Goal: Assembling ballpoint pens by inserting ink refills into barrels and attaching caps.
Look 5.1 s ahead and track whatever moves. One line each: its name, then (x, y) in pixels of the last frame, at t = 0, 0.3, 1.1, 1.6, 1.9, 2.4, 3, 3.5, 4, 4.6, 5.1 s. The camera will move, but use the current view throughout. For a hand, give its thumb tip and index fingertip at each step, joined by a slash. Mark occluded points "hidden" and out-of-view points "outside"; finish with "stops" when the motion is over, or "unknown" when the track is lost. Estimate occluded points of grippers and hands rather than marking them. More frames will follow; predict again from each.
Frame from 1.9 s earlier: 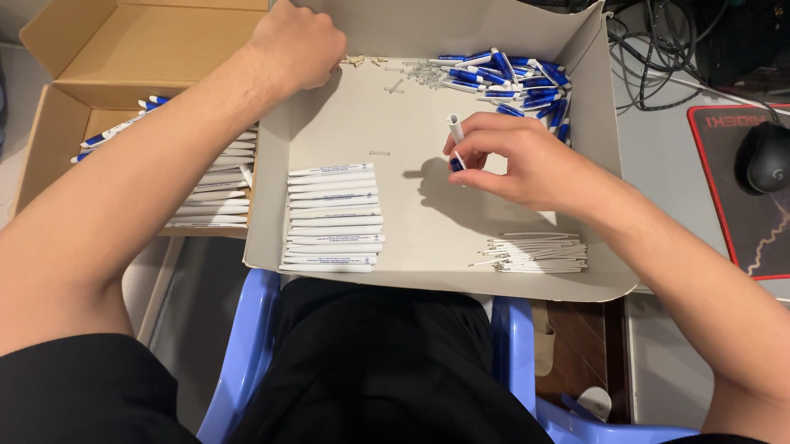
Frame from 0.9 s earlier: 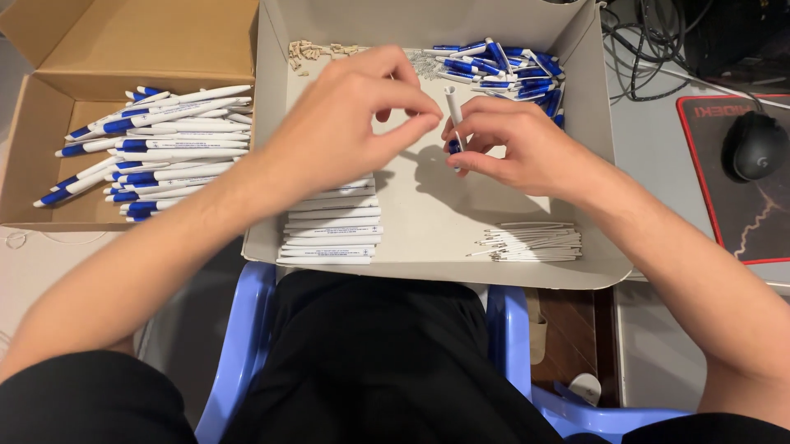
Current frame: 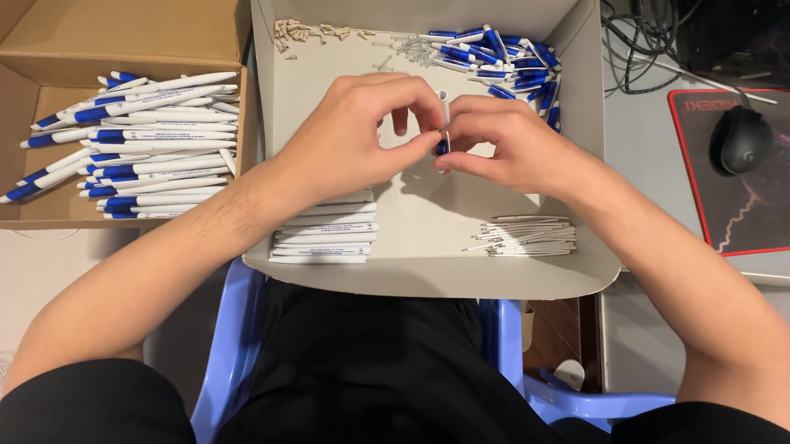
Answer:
white pen barrel: (444, 111) (441, 115) (437, 109) (440, 118) (430, 110) (382, 150) (382, 162) (383, 167) stops
blue pen cap with white clip: (442, 147) (442, 152) (445, 145) (448, 153) (454, 150) (464, 132) (439, 160) (433, 167) (430, 173) stops
left hand: (436, 134)/(435, 135) (439, 145)/(436, 150) (436, 152)/(447, 150) (435, 120)/(435, 87) (432, 98)/(437, 87) (398, 160)/(412, 147) (407, 172)/(409, 164) (408, 178)/(410, 171) (410, 188)/(409, 186) (414, 188)/(419, 179) (414, 177)/(404, 179)
right hand: (437, 164)/(443, 162) (437, 171)/(441, 160) (436, 157)/(435, 161) (439, 163)/(440, 176) (445, 160)/(450, 166) (457, 142)/(449, 141) (453, 170)/(429, 156) (447, 178)/(432, 173) (445, 180)/(426, 175) (441, 180)/(437, 171) (439, 175)/(434, 168)

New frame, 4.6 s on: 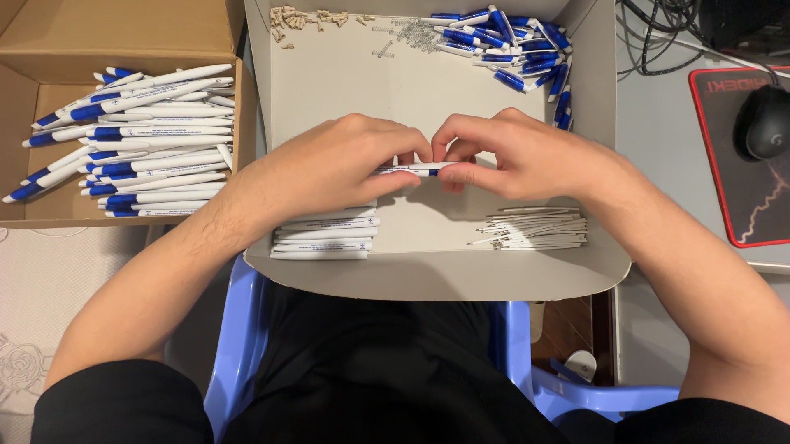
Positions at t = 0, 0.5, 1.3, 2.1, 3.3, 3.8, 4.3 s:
left hand: (415, 181)/(421, 172) (415, 170)/(405, 173) (414, 173)/(411, 178) (417, 181)/(428, 175) (411, 165)/(419, 178) (416, 181)/(418, 176) (416, 186)/(421, 169)
right hand: (444, 172)/(439, 163) (441, 168)/(437, 161) (445, 161)/(439, 178) (443, 171)/(460, 196) (445, 172)/(448, 178) (443, 164)/(454, 188) (446, 166)/(456, 187)

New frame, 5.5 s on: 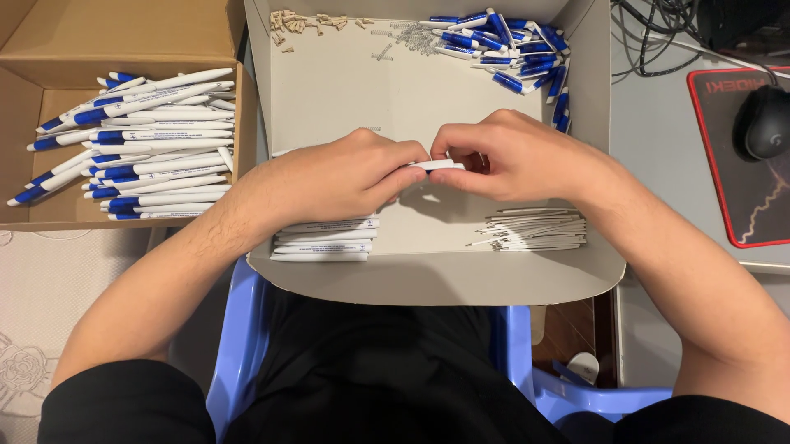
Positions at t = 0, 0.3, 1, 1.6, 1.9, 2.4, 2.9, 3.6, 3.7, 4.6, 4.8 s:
white pen barrel: (393, 169) (388, 170) (393, 169) (391, 169) (392, 168) (398, 163) (411, 141) (388, 125) (379, 123) (123, 114) (102, 116)
blue pen cap with white clip: (438, 165) (433, 165) (432, 166) (437, 165) (443, 159) (441, 153) (441, 130) (420, 55) (412, 49) (176, 101) (98, 36)
left hand: (413, 171)/(411, 187) (407, 180)/(417, 165) (412, 177)/(406, 186) (406, 182)/(412, 174) (413, 183)/(413, 178) (410, 163)/(398, 189) (402, 154)/(415, 156) (412, 122)/(418, 47) (402, 111)/(404, 5) (137, 113)/(135, 111) (92, 74)/(104, 41)
right hand: (442, 172)/(448, 172) (443, 160)/(460, 183) (442, 160)/(458, 186) (440, 168)/(451, 182) (441, 165)/(450, 174) (437, 165)/(438, 167) (441, 128)/(466, 159) (458, 106)/(461, 159) (453, 118)/(466, 160) (523, 213)/(529, 215) (529, 209)/(530, 219)

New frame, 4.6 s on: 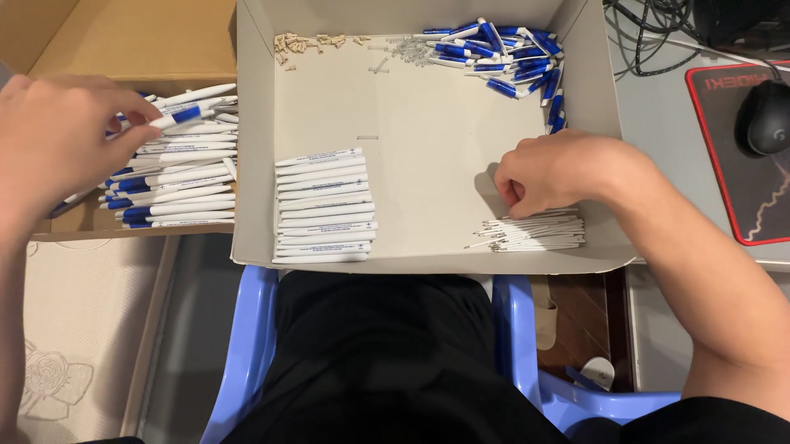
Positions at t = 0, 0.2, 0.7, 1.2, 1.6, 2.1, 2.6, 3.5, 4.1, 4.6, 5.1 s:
white pen barrel: (138, 128) (118, 130) (175, 111) hidden hidden hidden hidden hidden hidden hidden hidden
blue pen cap with white clip: (186, 115) (115, 57) hidden hidden hidden hidden hidden hidden hidden hidden hidden
white pen barrel: (318, 157) (318, 157) (318, 157) (318, 157) (318, 157) hidden hidden (323, 155) (342, 132) (349, 104) (388, 160)
thin white ink refill: hidden (531, 215) (520, 203) (512, 194) (500, 181) (479, 167) (473, 168) (473, 142) (468, 135) (473, 124) (462, 125)
small metal spring: (368, 137) (368, 137) (368, 137) (368, 137) (372, 139) (423, 154) (433, 168) (443, 149) (436, 142) (437, 127) (431, 134)
left hand: (151, 127)/(149, 125) (109, 92)/(120, 62) (160, 124)/(146, 151) (313, 99)/(313, 103) (351, 125)/(357, 138) (408, 150)/(406, 155) (410, 171)/(409, 174) (324, 132)/(333, 147) (344, 127)/(348, 135) (355, 98)/(351, 95) (397, 165)/(396, 153)
right hand: (521, 214)/(528, 215) (527, 209)/(528, 219) (517, 198)/(518, 204) (496, 190)/(502, 186) (489, 183)/(493, 181) (470, 166)/(464, 159) (466, 170)/(463, 175) (458, 149)/(455, 152) (457, 143)/(455, 139) (460, 130)/(455, 128) (450, 132)/(454, 132)

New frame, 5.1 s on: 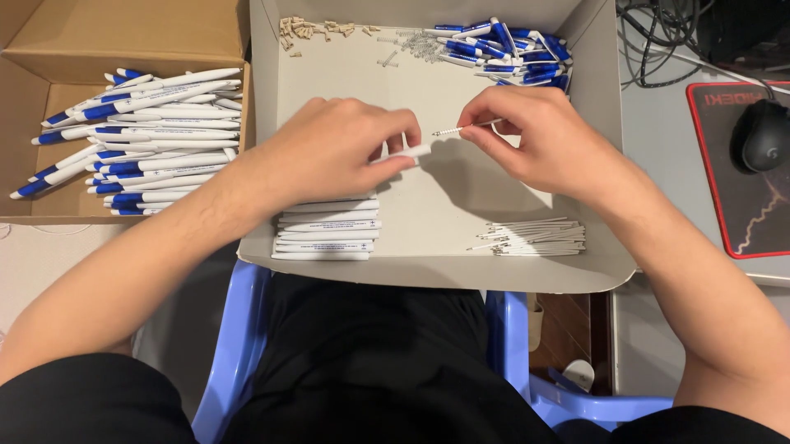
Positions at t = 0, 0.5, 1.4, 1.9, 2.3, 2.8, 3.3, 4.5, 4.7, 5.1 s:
white pen barrel: (395, 157) (395, 162) (405, 167) (415, 143) (417, 151) (418, 165) (416, 166) (414, 146) (415, 146) (428, 153)
blue pen cap with white clip: (513, 90) (513, 90) (513, 90) (510, 91) (508, 92) (498, 144) (459, 124) (453, 142) (454, 160) (446, 175)
thin white ink refill: (475, 126) (472, 139) (450, 156) hidden hidden hidden hidden hidden hidden hidden
left hand: (407, 163)/(406, 151) (409, 167)/(407, 157) (418, 176)/(416, 164) (422, 146)/(464, 98) (424, 158)/(446, 139) (424, 169)/(444, 142) (417, 167)/(429, 149) (414, 147)/(414, 124) (410, 143)/(413, 124) (422, 151)/(424, 136)
right hand: (463, 132)/(466, 132) (462, 145)/(462, 148) (456, 152)/(440, 140) (499, 107)/(489, 95) (487, 141)/(501, 102) (504, 151)/(501, 143) (470, 131)/(462, 120) (454, 162)/(437, 133) (447, 180)/(442, 166) (445, 192)/(424, 182)

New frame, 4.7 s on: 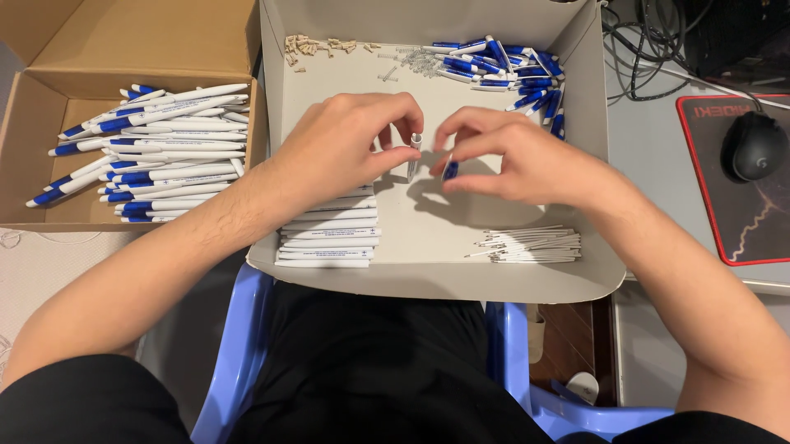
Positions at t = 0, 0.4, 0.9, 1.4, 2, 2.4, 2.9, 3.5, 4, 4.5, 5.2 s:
white pen barrel: (413, 157) (426, 164) (432, 153) (433, 162) (432, 159) (438, 164) hidden hidden (433, 151) (413, 140) (371, 180)
blue pen cap with white clip: (451, 170) (443, 184) (450, 177) (451, 182) (447, 180) (445, 181) (445, 187) (445, 183) (447, 175) (469, 143) (460, 171)
small beige plastic plunger: hidden hidden hidden hidden (399, 71) (441, 170) (441, 179) (441, 178) (442, 174) hidden hidden
left hand: (409, 154)/(411, 136) (420, 162)/(421, 147) (277, 49)/(294, 64) (285, 56)/(287, 63) (388, 69)/(390, 68) (433, 170)/(437, 167) (438, 181)/(436, 179) (433, 176)/(428, 180) (426, 185)/(440, 135) (412, 146)/(416, 133) (377, 185)/(384, 169)
right hand: (444, 189)/(440, 175) (442, 200)/(422, 191) (452, 193)/(433, 189) (452, 196)/(440, 195) (449, 197)/(451, 189) (448, 204)/(436, 187) (446, 210)/(434, 194) (447, 196)/(436, 195) (450, 193)/(439, 185) (464, 163)/(453, 151) (466, 191)/(465, 169)

